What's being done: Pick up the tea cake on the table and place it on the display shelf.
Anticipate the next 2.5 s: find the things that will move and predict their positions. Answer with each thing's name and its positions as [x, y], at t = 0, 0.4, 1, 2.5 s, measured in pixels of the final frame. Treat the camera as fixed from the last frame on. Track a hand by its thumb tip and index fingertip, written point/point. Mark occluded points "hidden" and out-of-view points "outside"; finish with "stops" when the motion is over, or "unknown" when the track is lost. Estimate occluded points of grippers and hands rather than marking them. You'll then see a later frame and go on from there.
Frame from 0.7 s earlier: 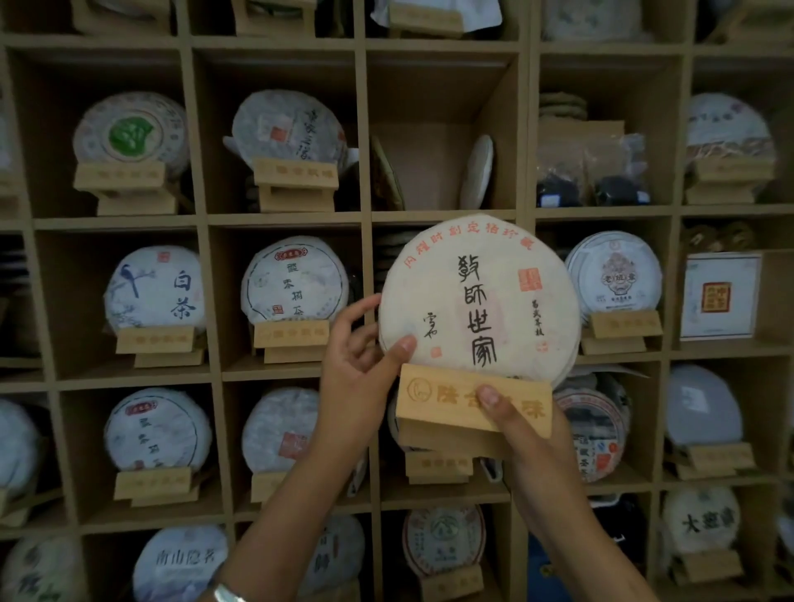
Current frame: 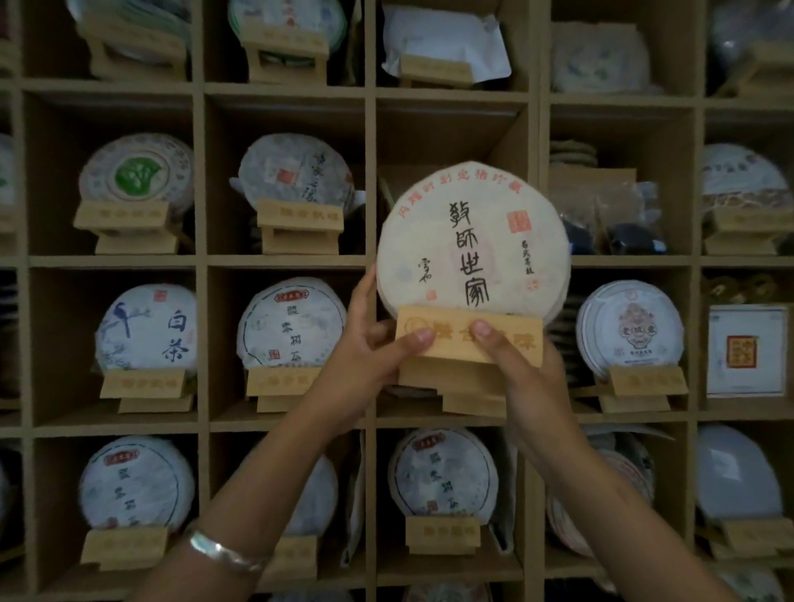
white paper-wrapped tea cake with wooden stand: [473, 264] [455, 146] [450, 180] [445, 190]
left hand: [431, 335]/[388, 263] [425, 186]/[384, 140] [438, 208]/[398, 178] [425, 219]/[387, 215]
right hand: [470, 326]/[482, 305] [459, 185]/[467, 176] [455, 209]/[453, 204] [459, 219]/[464, 224]

